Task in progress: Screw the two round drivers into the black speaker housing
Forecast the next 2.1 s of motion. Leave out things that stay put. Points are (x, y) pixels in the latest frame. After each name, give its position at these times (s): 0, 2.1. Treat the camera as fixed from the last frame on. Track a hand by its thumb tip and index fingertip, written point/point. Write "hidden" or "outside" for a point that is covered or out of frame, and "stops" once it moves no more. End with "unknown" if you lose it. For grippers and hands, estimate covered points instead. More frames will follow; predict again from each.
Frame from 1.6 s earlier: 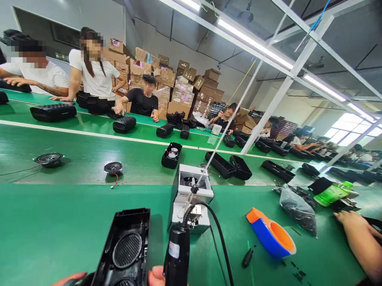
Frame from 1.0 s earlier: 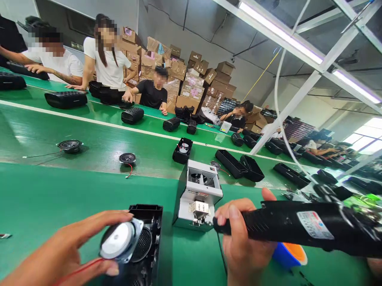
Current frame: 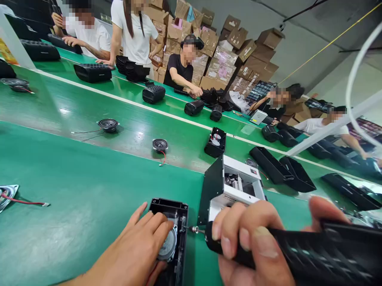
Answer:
black electric screwdriver: (304, 254) outside
round silver speaker driver: (165, 242) (163, 232)
left hand: (150, 259)/(176, 236) (149, 247)/(173, 225)
right hand: (256, 215)/(309, 204) (291, 237)/(365, 231)

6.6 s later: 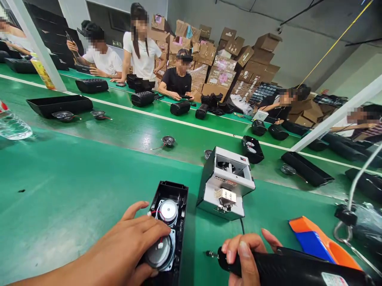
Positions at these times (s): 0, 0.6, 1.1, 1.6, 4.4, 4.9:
black speaker housing: (165, 234) (164, 238) (165, 237) (165, 237) (169, 238) (172, 240)
black electric screwdriver: (301, 272) (277, 238) (347, 227) (286, 202) (300, 229) (230, 266)
round silver speaker driver: (158, 249) (158, 256) (158, 259) (158, 262) (168, 239) (170, 242)
right hand: (244, 237)/(264, 230) (228, 223)/(255, 206) (266, 190)/(312, 183) (236, 191)/(264, 179) (250, 205)/(284, 193) (199, 254)/(207, 276)

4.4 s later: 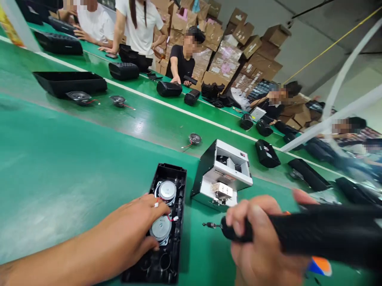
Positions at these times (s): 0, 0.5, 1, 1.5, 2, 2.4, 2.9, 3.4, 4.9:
black speaker housing: (161, 226) (164, 229) (164, 227) (165, 227) (159, 226) (157, 219) (153, 217) (155, 219) (142, 218)
black electric screwdriver: (310, 232) (232, 265) (236, 255) (233, 254) (284, 280) (376, 255) (304, 246) (232, 262) outside
round silver speaker driver: (167, 191) (167, 191) (167, 191) (167, 191) (167, 191) (151, 193) (137, 201) (135, 201) (127, 220)
round silver speaker driver: (160, 227) (162, 230) (163, 228) (164, 229) (157, 231) (158, 228) (166, 219) (168, 220) (162, 214)
left hand: (145, 241)/(164, 226) (150, 245)/(162, 230) (147, 243)/(160, 231) (145, 243)/(161, 234) (146, 253)/(166, 223) (146, 239)/(135, 233) (161, 251)/(168, 224) (158, 254)/(167, 222) (136, 194)/(163, 198)
right hand: (255, 202)/(296, 194) (200, 252)/(205, 272) (195, 241)/(213, 228) (186, 241)/(209, 229) (232, 255)/(265, 237) (267, 194)/(327, 198) (261, 209)/(283, 219) (209, 248)/(208, 271) (278, 204)/(358, 218)

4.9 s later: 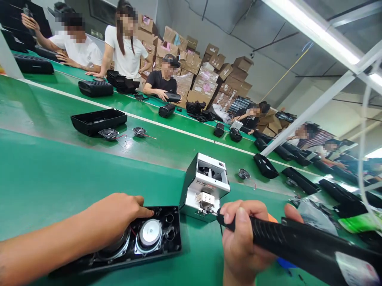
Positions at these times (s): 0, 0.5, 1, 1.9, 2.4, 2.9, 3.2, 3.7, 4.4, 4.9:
black speaker housing: (128, 240) (155, 254) (157, 265) (157, 265) (157, 269) (158, 264) stops
black electric screwdriver: (304, 248) (268, 195) (257, 207) (234, 230) (231, 241) (231, 244) (227, 247) (223, 247) (218, 248) (217, 254)
round silver speaker driver: (112, 243) (147, 281) outside stops
round silver speaker driver: (150, 234) (158, 236) (161, 236) stops
left hand: (122, 215)/(151, 216) (135, 251)/(158, 219) outside/(158, 226) outside/(162, 228) outside/(162, 229) outside/(161, 228) outside/(161, 229) stops
right hand: (241, 205)/(289, 206) (221, 188)/(243, 183) unknown

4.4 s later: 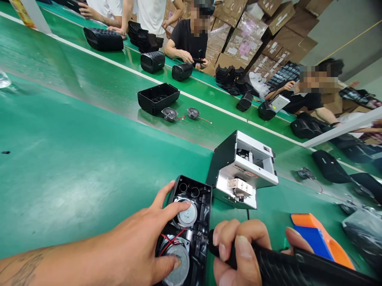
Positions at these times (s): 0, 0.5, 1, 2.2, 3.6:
black speaker housing: (183, 237) (183, 237) (178, 228) (176, 223) (172, 216)
black electric screwdriver: (286, 270) (284, 277) (279, 257) hidden (272, 226)
round silver speaker driver: (175, 264) (176, 264) (172, 249) (172, 241) (169, 236)
round silver speaker driver: (187, 213) (188, 213) (181, 208) (181, 198) (177, 195)
left hand: (165, 259)/(187, 205) (165, 259)/(188, 207) (158, 243)/(179, 200) (165, 231)/(181, 193) (163, 217)/(174, 190)
right hand: (243, 228)/(287, 229) (223, 233)/(256, 236) (218, 221)/(244, 207) unknown

